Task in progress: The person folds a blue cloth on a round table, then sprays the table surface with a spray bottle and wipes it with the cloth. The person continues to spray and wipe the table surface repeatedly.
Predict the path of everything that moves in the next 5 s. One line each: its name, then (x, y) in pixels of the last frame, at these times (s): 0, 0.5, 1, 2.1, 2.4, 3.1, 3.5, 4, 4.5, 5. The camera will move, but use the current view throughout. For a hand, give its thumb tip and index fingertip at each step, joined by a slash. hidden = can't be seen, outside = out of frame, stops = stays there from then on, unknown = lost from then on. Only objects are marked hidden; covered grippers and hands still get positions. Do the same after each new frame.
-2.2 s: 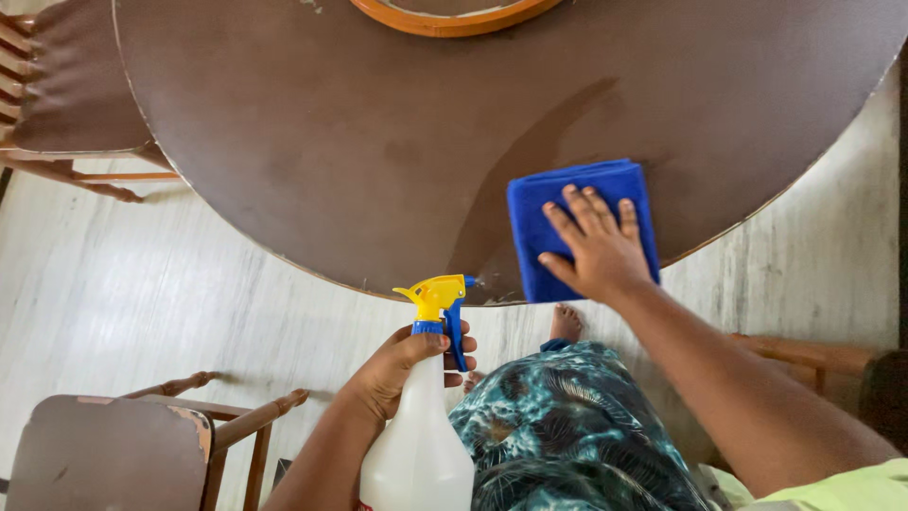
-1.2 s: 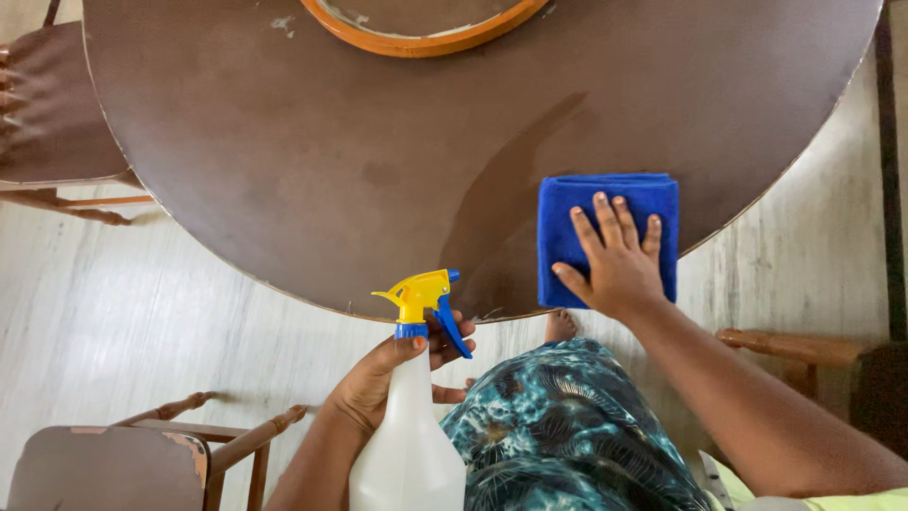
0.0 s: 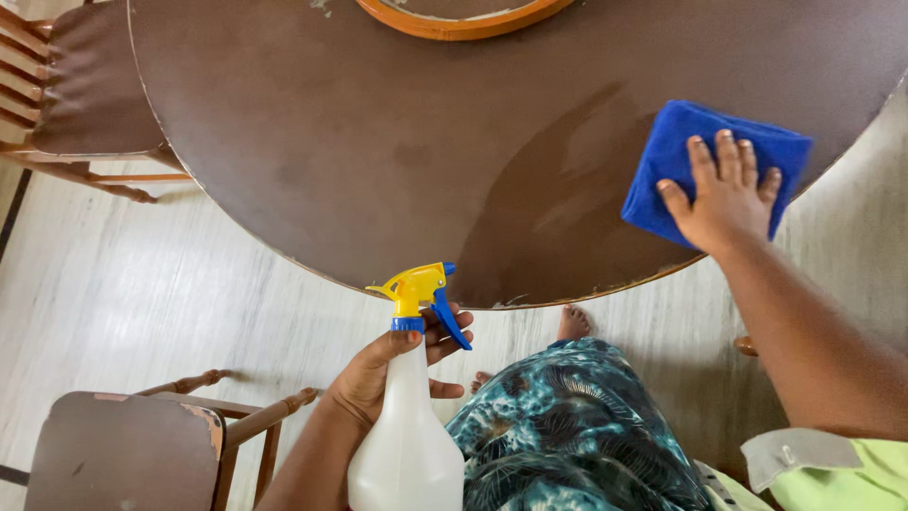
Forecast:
blue folded cloth: (717, 180) (655, 189) (529, 226) (581, 175) (676, 136) (699, 141) (553, 194) (509, 261) (633, 148) (807, 90)
white spray bottle with yellow and blue trigger: (407, 412) (410, 413) (399, 429) (427, 402) (453, 377) (481, 341) (457, 372) (443, 379) (472, 360) (504, 353)
left hand: (415, 334)/(451, 307) (417, 337)/(454, 311) (399, 353)/(435, 323) (427, 322)/(459, 298) (458, 299)/(478, 282) (484, 262)/(504, 247) (446, 291)/(471, 272) (425, 296)/(449, 279) (460, 277)/(481, 259) (508, 274)/(524, 259)
right hand: (660, 185)/(694, 138) (596, 202)/(635, 153) (483, 256)/(493, 217) (536, 216)/(543, 165) (617, 164)/(639, 116) (638, 167)/(661, 119) (515, 242)/(512, 190) (494, 315)/(472, 270) (585, 186)/(592, 136) (730, 108)/(762, 65)

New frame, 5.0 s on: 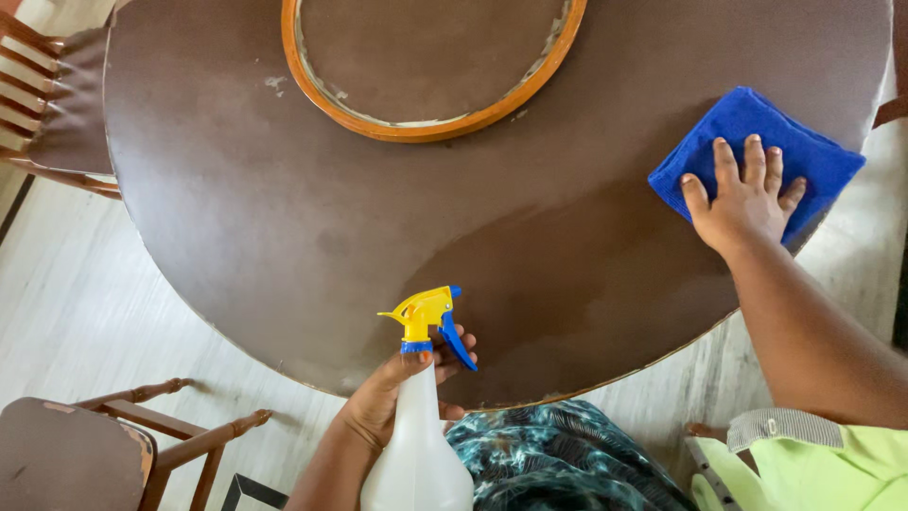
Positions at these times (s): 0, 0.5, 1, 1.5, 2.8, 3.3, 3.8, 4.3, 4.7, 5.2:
blue folded cloth: (756, 172) (715, 207) (666, 240) (519, 311) (649, 297) (642, 300) (535, 330) (524, 339) (591, 323) (720, 206)
white spray bottle with yellow and blue trigger: (417, 433) (422, 477) (408, 494) (400, 503) (369, 505) (367, 501) (374, 492) (421, 482) (431, 466) (444, 447)
left hand: (424, 355)/(456, 329) (458, 407)/(478, 383) (446, 410)/(459, 394) (422, 416)/(448, 392) (387, 417)/(424, 395) (387, 416)/(425, 392) (396, 408)/(432, 387) (442, 400)/(468, 381) (443, 382)/(467, 360) (454, 361)/(463, 346)
right hand: (681, 183)/(715, 142) (649, 219)/(683, 178) (600, 256)/(631, 213) (477, 350)/(481, 299) (609, 332)/(610, 286) (601, 338)/(600, 293) (503, 378)/(493, 337) (507, 391)/(489, 350) (578, 365)/(559, 329) (680, 231)/(676, 193)

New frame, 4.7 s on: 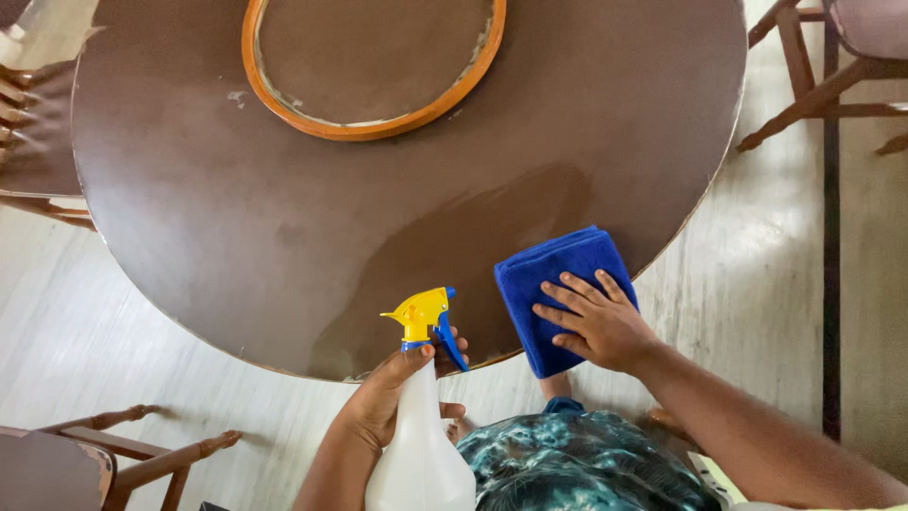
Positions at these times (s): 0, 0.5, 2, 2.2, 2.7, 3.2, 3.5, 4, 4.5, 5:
blue folded cloth: (567, 301) (680, 189) (499, 278) (533, 240) (634, 143) (601, 193) (537, 270) (605, 202) (622, 164) (510, 275)
white spray bottle with yellow and blue trigger: (418, 430) (430, 415) (451, 419) (447, 419) (446, 419) (450, 419) (454, 420) (439, 437) (402, 457) (361, 470)
left hand: (428, 347)/(451, 332) (439, 331)/(447, 322) (427, 337)/(444, 312) (424, 336)/(445, 312) (430, 338)/(445, 319) (443, 335)/(456, 324) (443, 336)/(457, 326) (425, 355)/(436, 347) (386, 372)/(403, 368) (343, 389)/(371, 364)
right hand: (557, 341)/(538, 308) (646, 213)/(640, 180) (499, 348)/(465, 300) (528, 306)/(497, 254) (593, 195)/(592, 143) (568, 248)/(562, 195) (520, 331)/(500, 279) (581, 254)/(566, 204) (581, 214)/(581, 166) (492, 335)/(470, 285)

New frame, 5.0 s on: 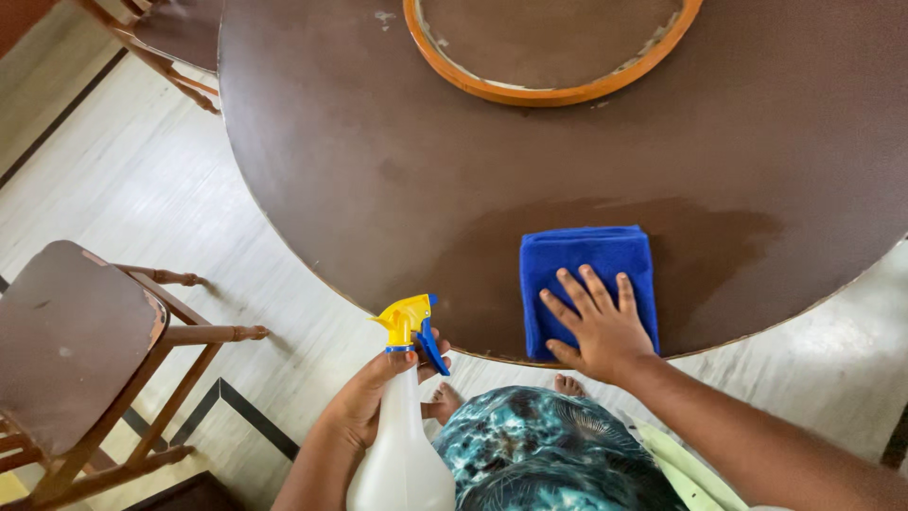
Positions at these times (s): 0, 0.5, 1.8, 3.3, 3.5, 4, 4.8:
blue folded cloth: (587, 294) (446, 293) (583, 273) (652, 263) (713, 239) (705, 250) (599, 283)
white spray bottle with yellow and blue trigger: (402, 434) (343, 443) (337, 444) (375, 400) (373, 382) (419, 406) (448, 389)
left hand: (408, 354)/(432, 336) (358, 365)/(389, 344) (370, 387)/(401, 348) (383, 324)/(411, 286) (379, 299)/(403, 263) (429, 323)/(445, 287) (457, 304)/(470, 269)
right hand: (549, 346)/(542, 290) (427, 351)/(414, 304) (537, 303)/(550, 257) (601, 291)/(617, 243) (651, 260)/(677, 212) (638, 266)/(663, 220) (557, 322)/(557, 271)

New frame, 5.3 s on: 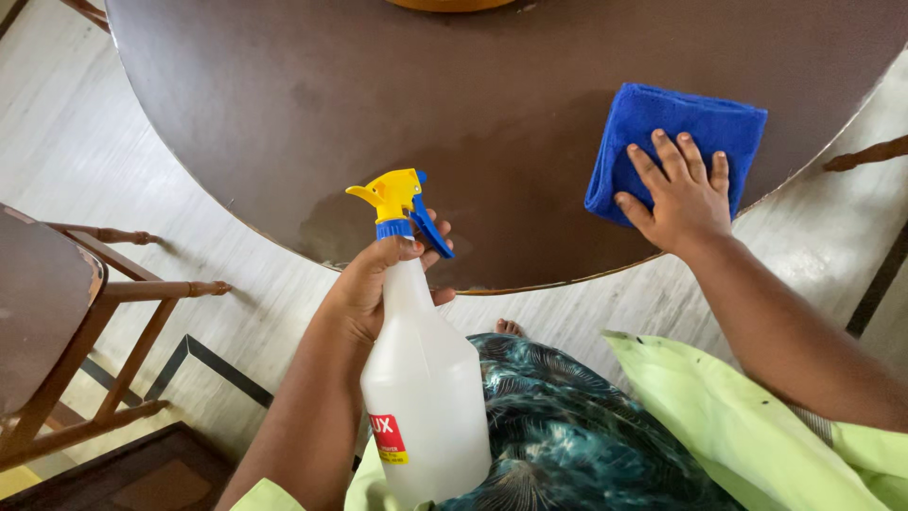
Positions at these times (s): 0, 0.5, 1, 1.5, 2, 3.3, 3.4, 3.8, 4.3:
blue folded cloth: (675, 159) (611, 191) (641, 188) (664, 180) (664, 180) (576, 191) (568, 193) (585, 178) (589, 168)
white spray bottle with yellow and blue trigger: (416, 336) (417, 337) (383, 337) (372, 324) (381, 322) (409, 321) (408, 321) (412, 319) (339, 229)
left hand: (415, 250)/(428, 216) (421, 252)/(435, 218) (401, 255)/(421, 222) (398, 250)/(422, 218) (412, 250)/(438, 217) (442, 245)/(459, 218) (442, 246)/(459, 220) (446, 245)/(460, 221) (380, 169)/(379, 130)
right hand: (616, 201)/(630, 150) (565, 231)/(571, 182) (596, 226)/(605, 178) (623, 334)/(617, 348) (689, 355)/(687, 362) (536, 237)/(556, 203) (531, 234)/(549, 194) (548, 214)/(571, 166) (556, 205)/(575, 153)

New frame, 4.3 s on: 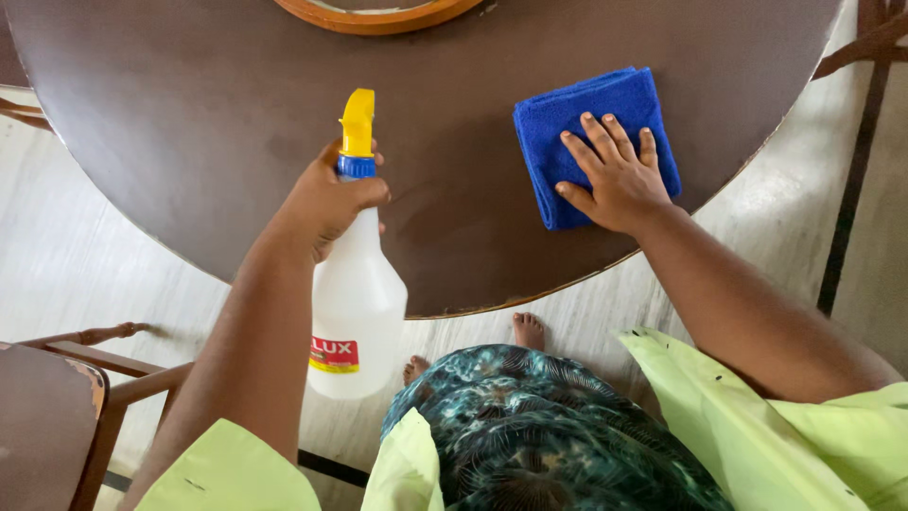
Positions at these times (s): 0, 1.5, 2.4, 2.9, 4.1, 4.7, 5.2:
blue folded cloth: (596, 148) (627, 126) (574, 178) (615, 171) (452, 217) (458, 172) (550, 92)
white spray bottle with yellow and blue trigger: (356, 263) (312, 222) (314, 242) (304, 236) (303, 227) (321, 224) (311, 207)
left hand: (386, 193)/(374, 153) (378, 212)/(358, 128) (371, 252)/(398, 195) (364, 250)/(390, 210) (370, 249)/(393, 186) (388, 244)/(406, 177) (374, 222)/(396, 160)
right hand: (561, 190)/(569, 134) (572, 174)/(585, 123) (524, 223)/(539, 172) (567, 206)/(588, 157) (430, 264)/(436, 217) (444, 226)/(435, 177) (514, 145)/(523, 96)

